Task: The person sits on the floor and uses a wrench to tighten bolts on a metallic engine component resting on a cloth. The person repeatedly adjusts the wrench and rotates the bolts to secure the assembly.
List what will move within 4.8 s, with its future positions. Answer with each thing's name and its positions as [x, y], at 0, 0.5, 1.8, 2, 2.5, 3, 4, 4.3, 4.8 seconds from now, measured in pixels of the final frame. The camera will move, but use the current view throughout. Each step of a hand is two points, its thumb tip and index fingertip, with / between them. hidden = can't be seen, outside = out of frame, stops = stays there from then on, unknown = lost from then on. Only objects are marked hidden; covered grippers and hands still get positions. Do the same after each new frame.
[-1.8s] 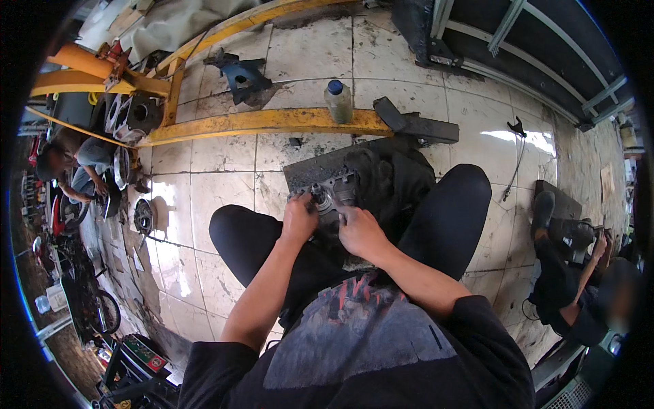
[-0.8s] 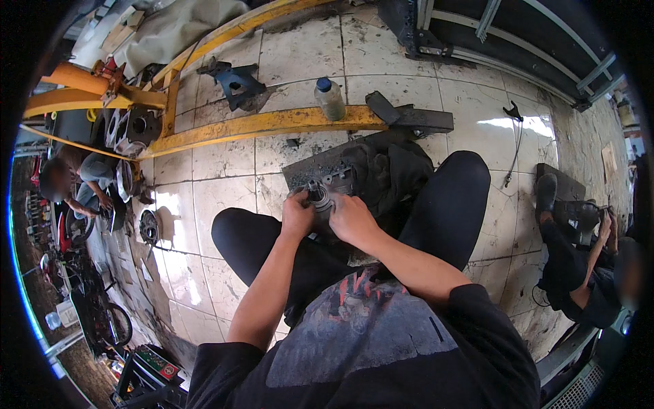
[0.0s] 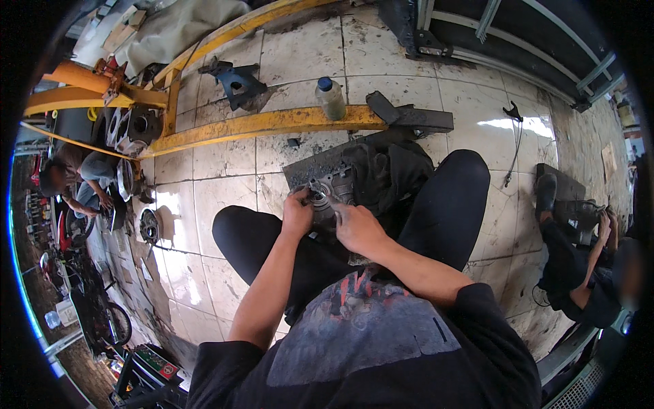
slim metal hand tool: [331, 200] [337, 200] [347, 205] [331, 196] [338, 197] [357, 194] [332, 193] [330, 196] [331, 199]
left hand: [309, 204]/[310, 190] [309, 199]/[308, 187] [301, 196]/[301, 183] [298, 198]/[299, 185] [302, 197]/[304, 184] [314, 202]/[312, 187] [322, 200]/[310, 185] [321, 198]/[311, 188] [323, 195]/[307, 189]
right hand: [341, 218]/[334, 205] [346, 208]/[339, 201] [358, 214]/[347, 205] [340, 204]/[329, 193] [355, 207]/[347, 203] [365, 197]/[362, 192] [336, 202]/[337, 205] [335, 207]/[333, 203] [339, 214]/[337, 205]

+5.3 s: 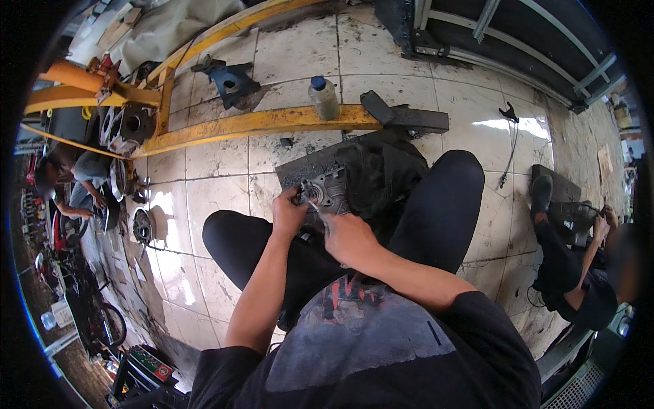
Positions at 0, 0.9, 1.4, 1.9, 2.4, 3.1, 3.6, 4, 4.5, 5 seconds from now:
slim metal hand tool: [319, 213] [325, 204] [323, 204] [342, 182] [331, 203] [334, 193] [330, 197] [327, 198] [357, 169] [343, 180]
right hand: [330, 228]/[325, 218] [332, 217]/[329, 212] [332, 212]/[331, 210] [344, 204]/[342, 202] [346, 210]/[342, 203] [343, 208]/[340, 203] [338, 209]/[336, 206] [337, 210]/[335, 207] [356, 187]/[352, 181] [348, 194]/[345, 192]

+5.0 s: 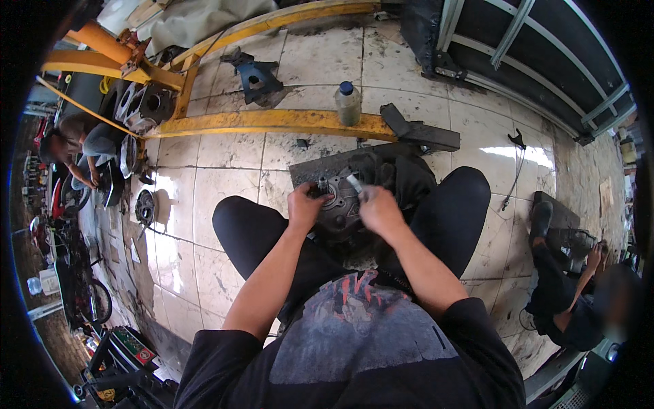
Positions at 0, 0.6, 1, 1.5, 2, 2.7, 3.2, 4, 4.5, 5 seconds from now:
slim metal hand tool: [357, 185] [366, 190] [369, 183] [375, 180] [379, 174] [344, 185] [346, 174] [358, 202] [374, 176] [399, 202]
dark greasy cloth: [399, 179] [399, 179] [399, 179] [399, 179] [399, 179] [399, 179] [399, 179] [399, 179] [399, 179] [372, 182]
left hand: [331, 198]/[316, 187] [332, 199]/[317, 189] [329, 197]/[320, 189] [324, 198]/[320, 188] [320, 199]/[318, 185] [310, 195]/[312, 182] [312, 193]/[313, 180] [312, 194]/[314, 183] [304, 189]/[307, 177] [367, 180]/[378, 188]
right hand: [360, 198]/[357, 197] [372, 200]/[364, 194] [379, 200]/[368, 191] [388, 192]/[377, 186] [390, 183]/[379, 179] [350, 190]/[350, 184] [359, 169]/[357, 164] [368, 200]/[369, 202] [374, 188]/[381, 185] [393, 224]/[392, 221]

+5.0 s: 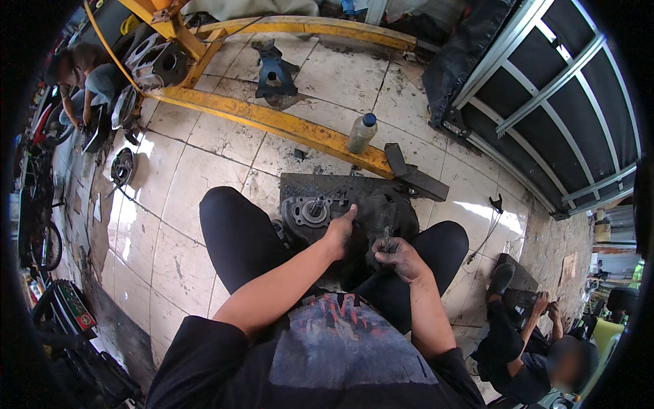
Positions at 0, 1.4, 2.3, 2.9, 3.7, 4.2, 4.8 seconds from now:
slim metal hand tool: [386, 238] [338, 180] [363, 157] [348, 171] [351, 177] [374, 191] [357, 218]
dark greasy cloth: [376, 217] [322, 220] [322, 214] [317, 213] [346, 221] [336, 199] [341, 226]
left hand: [358, 209]/[365, 219] [330, 205]/[329, 202] [318, 197]/[316, 203] [315, 191]/[317, 196] [303, 189]/[309, 187] [329, 180]/[331, 187] [331, 207]/[324, 212]
right hand: [375, 257]/[374, 254] [337, 196]/[335, 195] [358, 171]/[357, 176] [344, 185]/[342, 181] [344, 186]/[352, 188] [361, 202]/[359, 199] [356, 233]/[352, 230]

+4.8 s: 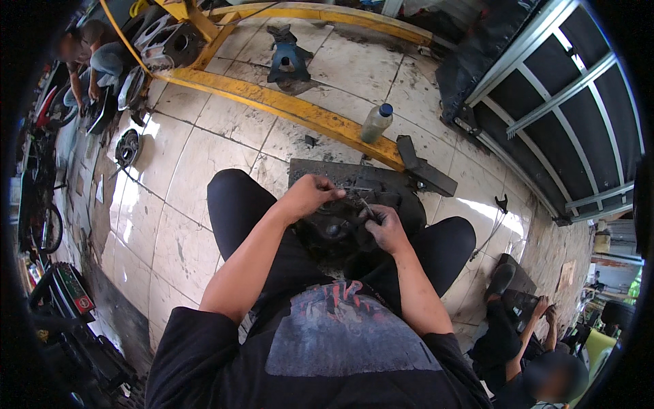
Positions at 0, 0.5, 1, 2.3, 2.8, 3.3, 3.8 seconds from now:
slim metal hand tool: [367, 207] [354, 184] [358, 158] [340, 171] [347, 163] [350, 160] [326, 153]
dark greasy cloth: [360, 213] [343, 214] [340, 206] [336, 203] [340, 203] [348, 204] [339, 201]
left hand: [342, 195]/[334, 199] [328, 195]/[326, 202] [326, 184]/[321, 200] [308, 180]/[316, 182] [322, 188]/[326, 180] [328, 185]/[332, 173] [322, 200]/[323, 184]
right hand: [365, 222]/[362, 219] [344, 197]/[344, 191] [347, 166]/[351, 167] [336, 177]/[334, 171] [338, 175]/[338, 171] [331, 169]/[339, 159] [312, 163]/[332, 164]

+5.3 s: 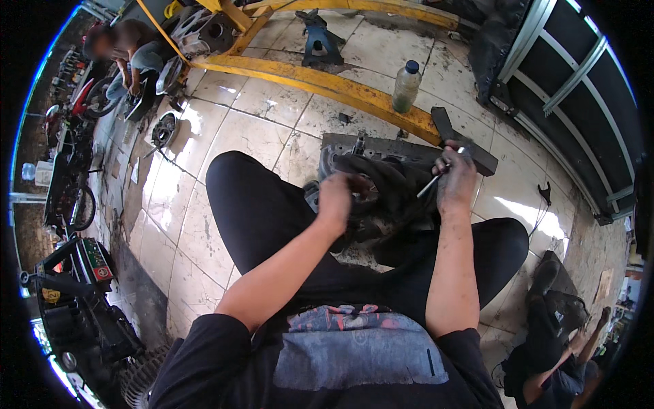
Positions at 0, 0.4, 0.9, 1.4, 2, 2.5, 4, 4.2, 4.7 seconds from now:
slim metal hand tool: [437, 176] [420, 191] [408, 178] hidden hidden hidden hidden hidden hidden
dark greasy cloth: [388, 186] [379, 182] [379, 175] [380, 170] [392, 177] [392, 177] [377, 173] [383, 174] [373, 173]
left hand: [343, 170]/[359, 174] [349, 147]/[347, 151] [347, 152]/[350, 134] [346, 150]/[336, 125] [359, 143]/[360, 137] [345, 132]/[349, 135] [359, 173]/[353, 166] [351, 159]/[347, 157] [353, 167]/[349, 162]
right hand: [448, 148]/[445, 144] [419, 153]/[415, 153] [396, 167]/[397, 164] [388, 174]/[397, 164] [387, 184]/[398, 169] [386, 186]/[399, 170] [385, 170]/[392, 164] [377, 167]/[385, 161] [383, 160]/[393, 162]

